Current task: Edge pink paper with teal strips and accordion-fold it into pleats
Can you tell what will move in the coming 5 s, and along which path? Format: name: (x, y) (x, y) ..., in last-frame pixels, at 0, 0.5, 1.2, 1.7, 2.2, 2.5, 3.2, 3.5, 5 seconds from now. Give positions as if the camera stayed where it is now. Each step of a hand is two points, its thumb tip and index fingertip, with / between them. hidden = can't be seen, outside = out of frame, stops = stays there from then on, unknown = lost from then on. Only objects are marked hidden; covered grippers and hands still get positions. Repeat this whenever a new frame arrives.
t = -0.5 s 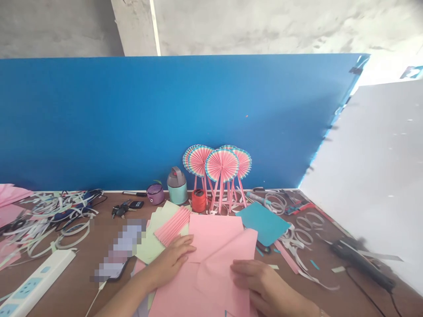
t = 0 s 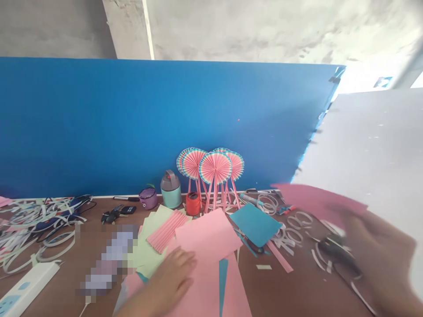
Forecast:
pink paper sheet: (208, 239) (203, 259) (208, 262) (205, 258) (210, 253) (209, 257) (206, 265) stops
teal paper sheet: (255, 224) (255, 224) (255, 224) (255, 224) (255, 224) (255, 224) (257, 218) (257, 212) (239, 228)
left hand: (190, 279)/(200, 264) (215, 312)/(221, 296) (193, 297)/(205, 288) (207, 297)/(216, 285) (202, 289)/(203, 285) (209, 301)/(210, 272) (210, 302)/(212, 272) (209, 301)/(212, 272) (201, 286)/(214, 272)

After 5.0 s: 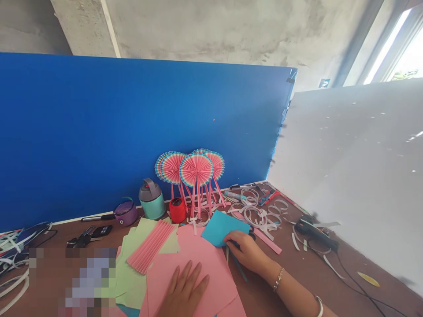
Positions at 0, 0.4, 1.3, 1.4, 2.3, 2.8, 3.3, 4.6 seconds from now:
teal paper sheet: (225, 228) (227, 225) (226, 238) stops
thin white tape roll: hidden hidden (252, 214) (252, 217) (202, 250) (209, 232) (226, 207) (202, 248)
left hand: (195, 296)/(207, 277) (198, 303)/(206, 283) (206, 308)/(207, 308) (205, 304)/(208, 307) (185, 280)/(192, 255) (185, 280)/(194, 265) (192, 283)/(199, 272) (187, 275)/(191, 271)
right hand: (230, 242)/(224, 244) (234, 235)/(228, 235) (252, 225)/(249, 221) (253, 227)/(248, 225) (197, 261)/(187, 249) (213, 249)/(204, 247) (232, 213)/(228, 210) (200, 267)/(197, 268)

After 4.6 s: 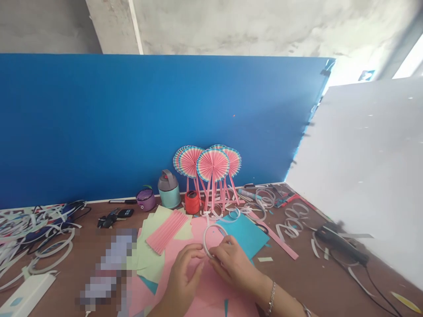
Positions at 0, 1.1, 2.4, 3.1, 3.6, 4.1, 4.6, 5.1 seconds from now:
thin white tape roll: (215, 240) (231, 235) (227, 233) (228, 233) (228, 228) (229, 226) (227, 220) (234, 212)
white tape strip: hidden (208, 252) (193, 246) (193, 249) (193, 245) (194, 244) (192, 245) (201, 225)
left hand: (201, 262)/(204, 259) (190, 252)/(188, 260) (159, 249)/(152, 245) (160, 253)/(155, 250) (159, 252)/(154, 249) (158, 252)/(152, 249) (158, 263)/(151, 262) (160, 241)/(166, 251)
right hand: (213, 257)/(210, 257) (228, 244)/(240, 254) (232, 240)/(229, 247) (233, 240)/(233, 252) (232, 235)/(225, 241) (232, 235)/(224, 239) (235, 229)/(226, 230) (245, 217)/(246, 230)

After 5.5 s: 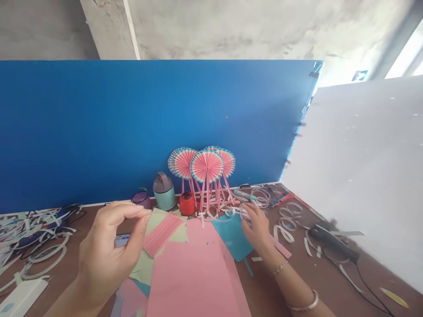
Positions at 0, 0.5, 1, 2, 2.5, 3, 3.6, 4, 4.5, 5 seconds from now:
thin white tape roll: (239, 213) (252, 217) stops
white tape strip: (188, 222) (181, 216) (197, 221) (187, 253) stops
right hand: (243, 215)/(239, 206) (231, 219)/(215, 217) (230, 218)/(221, 225) (219, 244)/(217, 236) (219, 245)/(217, 241) (218, 245)/(217, 246) stops

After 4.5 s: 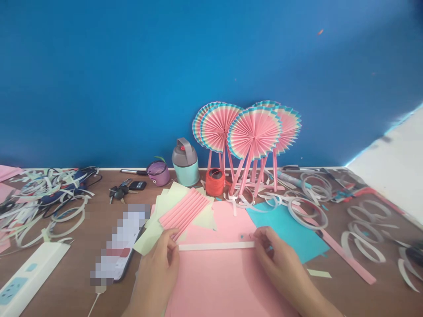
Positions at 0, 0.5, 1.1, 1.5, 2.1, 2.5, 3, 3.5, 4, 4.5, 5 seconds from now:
pink paper sheet: (220, 284) (220, 284) (220, 284) (220, 284) (220, 284) (220, 284) (220, 284) (223, 290) (226, 290) (226, 285) (228, 298)
left hand: (170, 249)/(176, 236) (171, 248)/(178, 236) (171, 247)/(178, 236) (171, 247)/(177, 237) (171, 247)/(177, 236) (172, 245)/(178, 236) (175, 245)/(180, 233) (187, 247)/(191, 231) (192, 255)/(194, 236) (196, 251)/(187, 220) (200, 250)/(198, 258)
right hand: (257, 243)/(254, 241) (256, 241)/(254, 240) (256, 240)/(254, 240) (255, 240)/(254, 238) (256, 239)/(254, 237) (259, 245)/(251, 239) (265, 252)/(252, 237) (247, 247)/(242, 237) (245, 246)/(242, 249) (247, 247)/(242, 248) (246, 249)/(242, 254)

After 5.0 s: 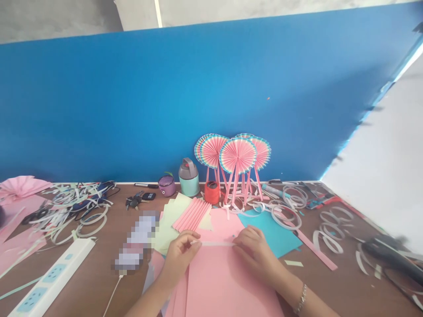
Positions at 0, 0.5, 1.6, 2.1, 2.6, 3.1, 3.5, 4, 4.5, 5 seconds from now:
pink paper sheet: (222, 282) (222, 278) (219, 254) (216, 251) (226, 247) (220, 248) (218, 248) stops
white tape strip: (217, 243) (216, 239) (218, 221) (216, 220) (225, 217) stops
left hand: (200, 242)/(198, 250) (200, 240)/(204, 242) (192, 222)/(188, 230) (189, 219)/(185, 220) (231, 226)/(233, 230) (247, 227)/(252, 229) (245, 227)/(252, 229) (244, 229)/(252, 232) stops
right hand: (236, 244)/(234, 250) (238, 242)/(234, 246) (253, 225)/(257, 236) (252, 227)/(252, 233) (254, 225)/(254, 232) (253, 226)/(250, 232) (252, 228)/(248, 232) (252, 231)/(249, 235) stops

